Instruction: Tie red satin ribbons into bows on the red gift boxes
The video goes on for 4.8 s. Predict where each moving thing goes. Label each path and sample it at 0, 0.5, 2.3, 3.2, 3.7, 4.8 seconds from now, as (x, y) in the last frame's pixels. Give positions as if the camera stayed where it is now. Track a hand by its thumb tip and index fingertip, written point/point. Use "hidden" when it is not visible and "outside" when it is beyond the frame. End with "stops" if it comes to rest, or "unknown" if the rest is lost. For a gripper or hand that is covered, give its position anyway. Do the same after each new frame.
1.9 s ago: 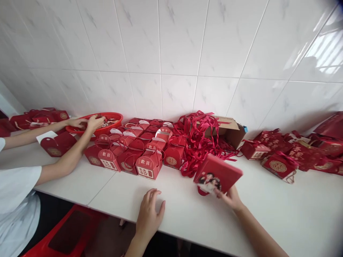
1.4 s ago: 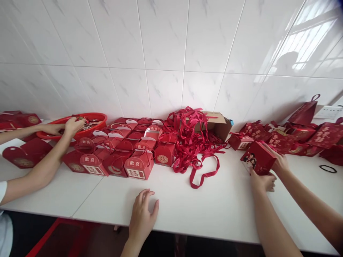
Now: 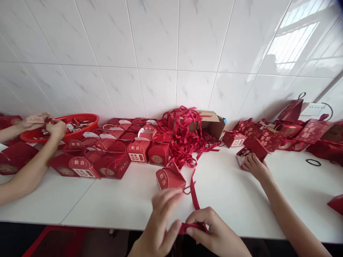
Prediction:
red gift box with gold characters and cord handles: (170, 180) (170, 180) (170, 180) (170, 180) (175, 182) (182, 202)
red satin ribbon: (194, 218) (195, 225) (222, 215) (225, 219) (207, 218) (211, 218)
left hand: (177, 215)/(182, 196) (166, 208)/(154, 223) (195, 222)/(193, 206) (203, 254)/outside (172, 177)/(169, 166) (182, 195)/(189, 186)
right hand: (190, 227)/(186, 224) (229, 230)/(234, 239) (222, 211)/(213, 200) (236, 191)/(241, 182) (232, 195)/(227, 188) (201, 190)/(206, 207)

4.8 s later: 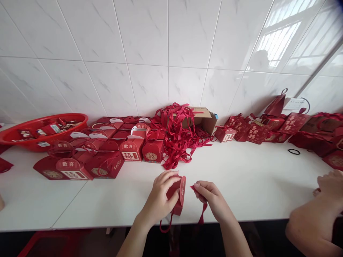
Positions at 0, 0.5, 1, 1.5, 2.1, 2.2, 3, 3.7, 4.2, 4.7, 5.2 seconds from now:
red gift box with gold characters and cord handles: (176, 195) (176, 195) (175, 196) (172, 194) (168, 197) (169, 197) (171, 200) (176, 198) stops
red satin ribbon: (203, 207) (197, 211) (184, 201) (187, 188) (173, 185) (170, 185) (169, 187) (176, 187) (176, 185) stops
left hand: (177, 189)/(183, 180) (177, 188)/(184, 181) (171, 182)/(174, 183) (165, 186)/(164, 179) (152, 186)/(152, 181) (154, 188)/(152, 182) (160, 185)/(159, 192) (166, 185)/(165, 190) (146, 190)/(142, 187) (159, 198)/(161, 184) (160, 200)/(162, 191)
right hand: (194, 183)/(199, 198) (185, 181)/(191, 195) (184, 181)/(183, 174) (206, 184)/(201, 188) (172, 179)/(170, 189) (172, 181)/(168, 188) (168, 186)/(167, 192) (189, 198)/(192, 202) (207, 188)/(207, 175) (193, 203)/(190, 189) (192, 207)/(186, 194)

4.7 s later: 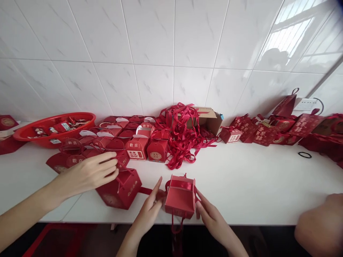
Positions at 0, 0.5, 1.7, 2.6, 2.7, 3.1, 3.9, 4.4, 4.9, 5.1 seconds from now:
red gift box with gold characters and cord handles: (180, 197) (180, 195) (182, 191) (178, 191) (174, 196) (175, 197) (173, 203) stops
red satin ribbon: (181, 185) (181, 183) (169, 182) (170, 184) (170, 186) (173, 185) (173, 185) (174, 183) (169, 175) (170, 174)
left hand: (164, 197)/(166, 183) (165, 199)/(167, 190) (138, 192)/(138, 188) (140, 193)/(138, 190) (140, 193)/(138, 190) (131, 177)/(131, 173) (158, 157)/(160, 153) (163, 162)/(168, 170) (170, 170)/(172, 160) (161, 164)/(166, 158)
right hand: (198, 203)/(194, 189) (196, 207)/(191, 195) (201, 187)/(195, 192) (203, 170)/(194, 170) (202, 174)/(196, 172) (209, 169)/(211, 168) (194, 151)/(193, 152) (189, 154)/(186, 154) (179, 172)/(172, 174) (182, 172)/(172, 175)

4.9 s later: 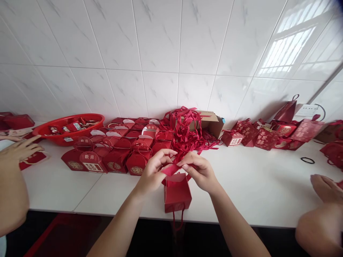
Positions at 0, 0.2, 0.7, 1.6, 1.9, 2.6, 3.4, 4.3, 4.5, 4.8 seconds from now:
red satin ribbon: (174, 168) (175, 168) (176, 169) (175, 184) (175, 184) (176, 185) (181, 177) (177, 180) (174, 179) (182, 178)
left hand: (174, 164)/(176, 156) (167, 159)/(171, 154) (153, 165)/(151, 161) (171, 185)/(170, 178) (171, 186)/(166, 175) (171, 188)/(161, 191) (178, 178)/(177, 168) (167, 181)/(160, 192) (170, 179)/(165, 192) (180, 168)/(184, 163)
right hand: (183, 166)/(176, 167) (185, 167)/(176, 168) (207, 165)/(201, 157) (182, 194)/(173, 172) (180, 190)/(176, 171) (190, 180)/(197, 186) (193, 180)/(189, 183) (179, 180)/(176, 185) (176, 182)/(172, 180) (177, 183)/(176, 190)

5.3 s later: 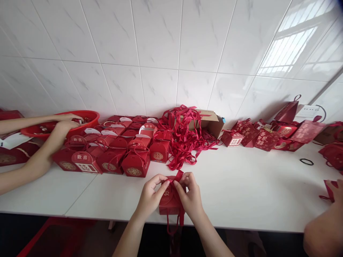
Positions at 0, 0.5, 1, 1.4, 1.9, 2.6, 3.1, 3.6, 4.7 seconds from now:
red satin ribbon: (175, 181) (174, 181) (175, 182) (177, 183) (177, 186) (175, 188) (174, 194) stops
left hand: (169, 181)/(170, 183) (171, 183)/(171, 183) (171, 181)/(173, 180) (173, 186)/(175, 188) (172, 185)/(173, 189) (171, 186)/(173, 185) (167, 184)/(171, 182) (174, 189)/(171, 192) (174, 193)/(175, 198)
right hand: (176, 181)/(180, 182) (175, 185)/(172, 185) (174, 185)/(173, 193) (178, 183)/(173, 188) (188, 189)/(186, 188) (183, 186)/(173, 183) (184, 193)/(172, 196) (183, 194)/(171, 200) (181, 194)/(172, 201)

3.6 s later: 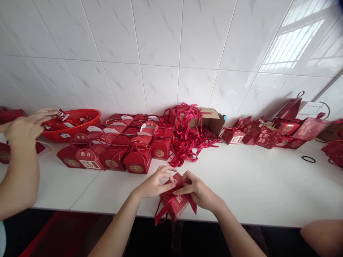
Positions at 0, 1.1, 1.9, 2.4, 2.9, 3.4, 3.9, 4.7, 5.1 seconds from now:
red gift box with gold characters and cord handles: (176, 197) (176, 197) (176, 197) (176, 198) (176, 199) (176, 200) (177, 201) (230, 176) (272, 154)
red satin ribbon: (175, 190) (176, 189) (177, 189) (180, 188) (181, 188) (181, 188) (182, 189) (234, 170) (277, 147)
left hand: (175, 185)/(173, 188) (176, 189)/(176, 193) (176, 184)/(175, 183) (179, 186)/(177, 188) (179, 188)/(177, 186) (179, 187)/(169, 192) (179, 190)/(175, 188) (161, 189)/(160, 182) (167, 188)/(164, 175)
right hand: (183, 189)/(172, 195) (182, 190)/(173, 196) (182, 190)/(174, 198) (187, 182)/(191, 185) (188, 181)/(196, 185) (188, 179)/(197, 184) (191, 181)/(195, 176) (226, 183)/(251, 176) (211, 193)/(221, 182)

